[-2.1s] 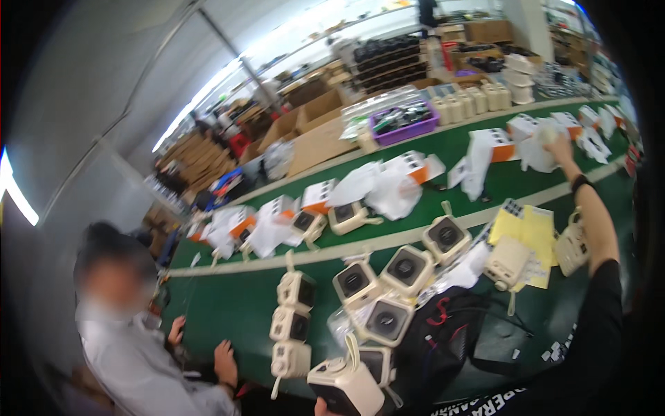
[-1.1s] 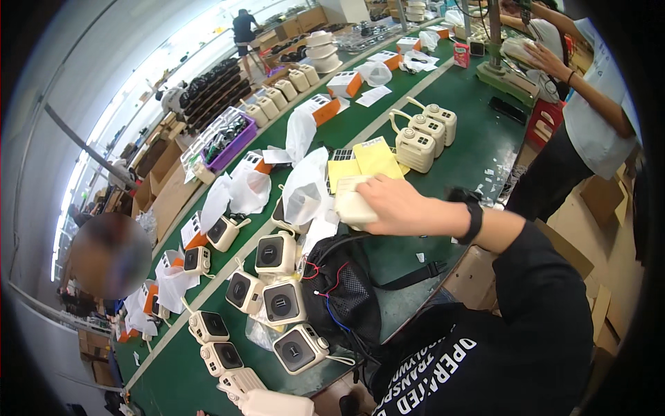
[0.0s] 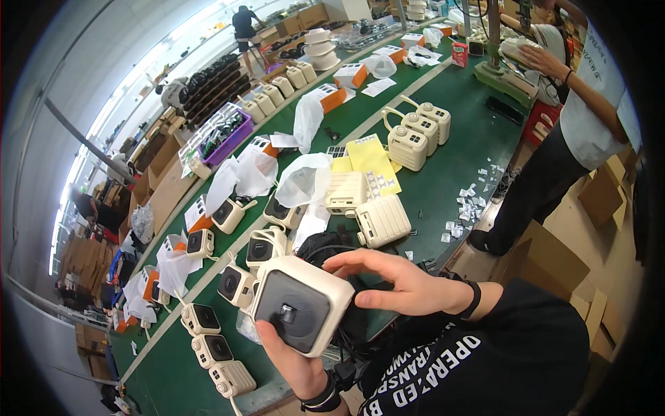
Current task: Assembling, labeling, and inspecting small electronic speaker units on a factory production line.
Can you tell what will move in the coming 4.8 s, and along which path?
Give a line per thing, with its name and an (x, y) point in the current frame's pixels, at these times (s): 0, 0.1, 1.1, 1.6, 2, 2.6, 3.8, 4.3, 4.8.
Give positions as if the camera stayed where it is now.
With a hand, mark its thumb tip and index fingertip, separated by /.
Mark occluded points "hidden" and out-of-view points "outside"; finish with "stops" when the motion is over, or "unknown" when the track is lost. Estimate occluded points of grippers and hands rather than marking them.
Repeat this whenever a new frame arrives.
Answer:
cream portable speaker with strap: (301, 306) (305, 308) (306, 305) (310, 308) (321, 305) (353, 293) (338, 271) (355, 262) (391, 251)
left hand: (253, 325)/(263, 294) (265, 335)/(260, 297) (302, 339)/(256, 313) (317, 341)/(262, 321) (299, 336)/(263, 309) (313, 314)/(288, 289) (294, 300)/(318, 264) (340, 304)/(320, 273) (393, 290)/(341, 266)
right hand: (357, 301)/(332, 261) (355, 309)/(327, 264) (351, 320)/(347, 314) (348, 318)/(353, 310) (353, 319)/(346, 309) (367, 299)/(366, 288) (376, 305)/(341, 228) (384, 301)/(371, 198) (407, 248)/(375, 216)

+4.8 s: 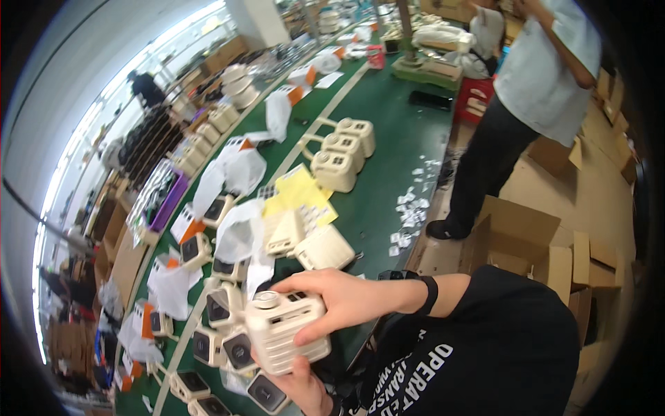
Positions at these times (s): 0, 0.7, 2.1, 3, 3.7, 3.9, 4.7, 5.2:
cream portable speaker with strap: (288, 331) (368, 111) (364, 115) stops
cream portable speaker with strap: (218, 210) (218, 210) (250, 364) (258, 346) (263, 335) (261, 341) (277, 344) (266, 356)
left hand: (303, 356)/(264, 329) (285, 370)/(261, 348) (323, 380)/(252, 352) (232, 355)/(243, 325) (274, 374)/(237, 334) (270, 365)/(247, 332) (258, 364)/(279, 326) (265, 368)/(285, 333)
right hand: (302, 326)/(278, 289) (353, 85)/(363, 83) (323, 338)/(291, 356) (316, 358)/(269, 291) (301, 351)/(254, 306) (303, 367)/(260, 306) (299, 307)/(268, 302) (297, 348)/(265, 312)

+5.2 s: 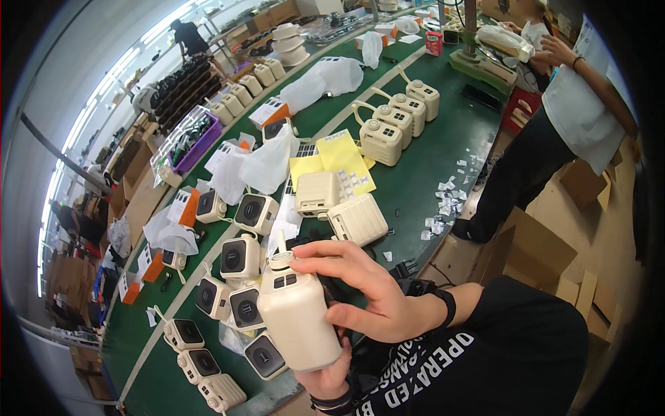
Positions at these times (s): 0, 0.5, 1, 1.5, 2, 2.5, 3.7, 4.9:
cream portable speaker with strap: (298, 315) (289, 320) (237, 394) (185, 374) (182, 376) stops
cream portable speaker with strap: (277, 131) (277, 131) (277, 131) (277, 131) (289, 116) (239, 108) (279, 340) (292, 361)
left hand: (274, 334)/(305, 298) (263, 337)/(284, 299) (268, 409)/(233, 390) (200, 383)/(194, 375) outside/(191, 414) outside/(168, 415) (229, 382)/(222, 335) (250, 397)/(251, 338)
right hand: (330, 314)/(300, 266) (313, 341)/(285, 282) (328, 361)/(291, 324) (329, 195)/(321, 169) (278, 122)/(300, 105) (246, 129)/(246, 95) (318, 383)/(268, 295) (271, 327)/(273, 340)

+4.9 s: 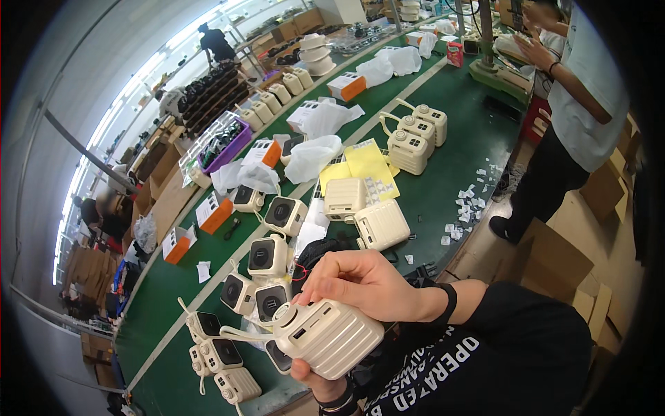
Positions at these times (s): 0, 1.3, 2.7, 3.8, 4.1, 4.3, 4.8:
cream portable speaker with strap: (327, 336) (296, 342) (208, 354) outside (210, 394) (208, 388) (208, 388)
cream portable speaker with strap: (293, 149) hidden (331, 122) (309, 170) (354, 190) (304, 248) (260, 361)
translucent white plastic bag: (313, 157) (313, 157) (358, 110) (284, 219) (285, 209) stops
left hand: (285, 365)/(290, 312) (255, 370)/(268, 318) (219, 393)/(216, 357) outside/(205, 406) (216, 401)/(210, 401) (223, 400)/(210, 398) (246, 352)/(238, 348)
right hand: (320, 286)/(320, 301) (295, 280)/(282, 277) (321, 134)/(335, 114) (317, 158)/(305, 156) (342, 241)/(328, 173) (309, 288)/(272, 217) (269, 361)/(226, 352)

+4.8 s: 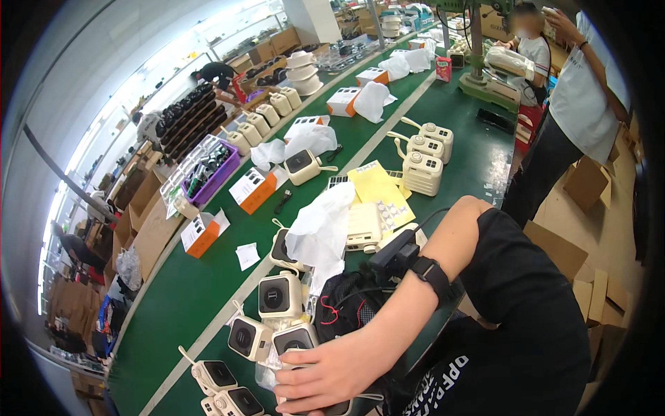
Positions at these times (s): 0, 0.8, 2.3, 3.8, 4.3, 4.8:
cream portable speaker with strap: (301, 400) outside stops
cream portable speaker with strap: (302, 166) (310, 155) (366, 395) (365, 404) (351, 387) (341, 386)
left hand: (280, 393)/(266, 388) outside (328, 413)/(294, 379) outside/(285, 390) (289, 403)/(303, 364) (302, 400)/(327, 358)
right hand: (325, 400)/(277, 401) (299, 157)/(320, 146) (405, 397)/(364, 348) unknown

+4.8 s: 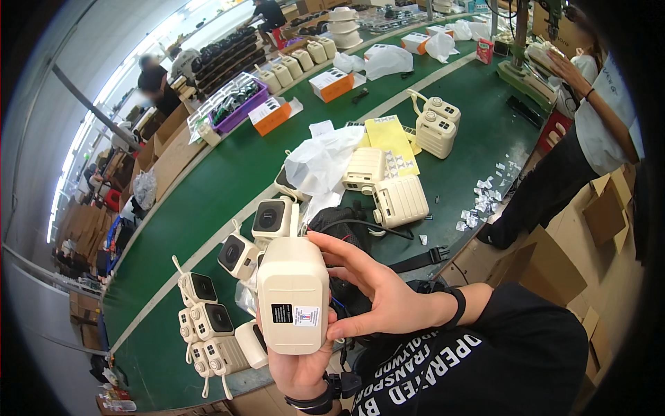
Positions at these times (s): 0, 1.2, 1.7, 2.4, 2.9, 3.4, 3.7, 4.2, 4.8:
cream portable speaker with strap: (293, 294) (302, 300) (313, 305) (324, 332) (327, 341) (324, 332) (301, 331) (293, 336) (303, 336)
left hand: (262, 314)/(298, 279) (282, 354)/(286, 301) (258, 315)/(303, 283) (341, 360)/(276, 311) (361, 363)/(285, 315) (370, 348)/(306, 334) (350, 337)/(292, 356) (343, 330)/(322, 362) (349, 328)/(318, 369)
right hand: (333, 335)/(316, 236) (337, 354)/(309, 353) (347, 354)/(312, 323) (357, 366)/(323, 311) (352, 339)/(331, 326) (359, 334)/(360, 347) (366, 351)/(369, 314) (356, 341)/(329, 263) (352, 347)/(345, 293)

